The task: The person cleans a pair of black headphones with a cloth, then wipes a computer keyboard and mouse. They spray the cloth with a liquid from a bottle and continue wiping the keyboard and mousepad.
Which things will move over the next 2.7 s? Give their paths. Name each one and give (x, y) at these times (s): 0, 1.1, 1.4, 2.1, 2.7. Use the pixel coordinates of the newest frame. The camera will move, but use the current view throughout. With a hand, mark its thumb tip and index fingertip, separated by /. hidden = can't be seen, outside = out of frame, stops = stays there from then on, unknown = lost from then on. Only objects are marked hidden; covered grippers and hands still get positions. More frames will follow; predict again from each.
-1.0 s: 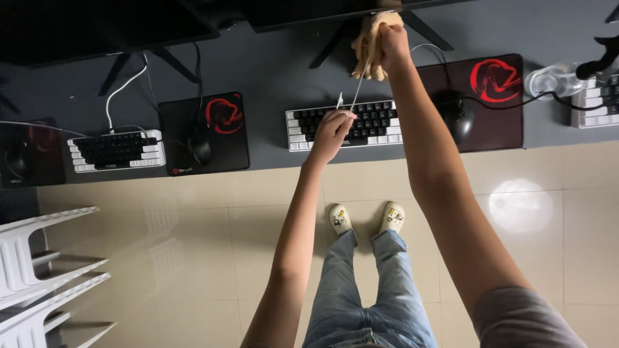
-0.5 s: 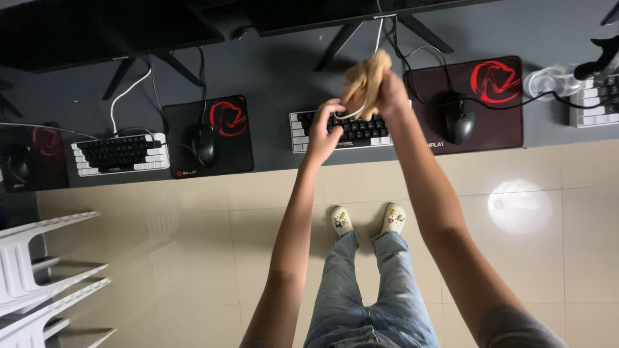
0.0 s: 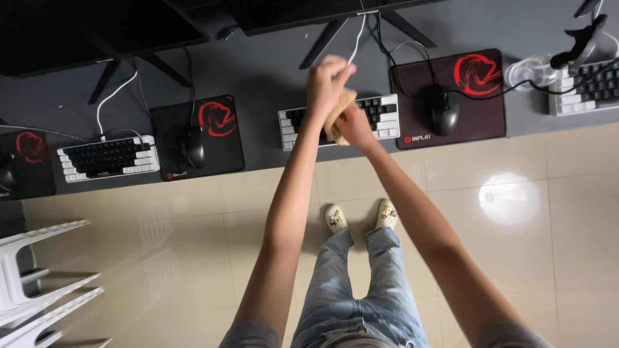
tan cleaning cloth: (339, 114) (334, 92) (359, 98) (463, 146) (408, 81)
white keyboard cable: (352, 58) (319, 65) (318, 64) (375, 63) (385, 60)
left hand: (351, 66)/(350, 67) (306, 74)/(306, 71) (323, 80)/(307, 64) (399, 70)/(388, 65) (380, 98)/(380, 94)
right hand: (336, 116)/(335, 109) (333, 89)/(336, 88) (362, 98)/(362, 85) (467, 148)/(465, 134) (407, 84)/(399, 75)

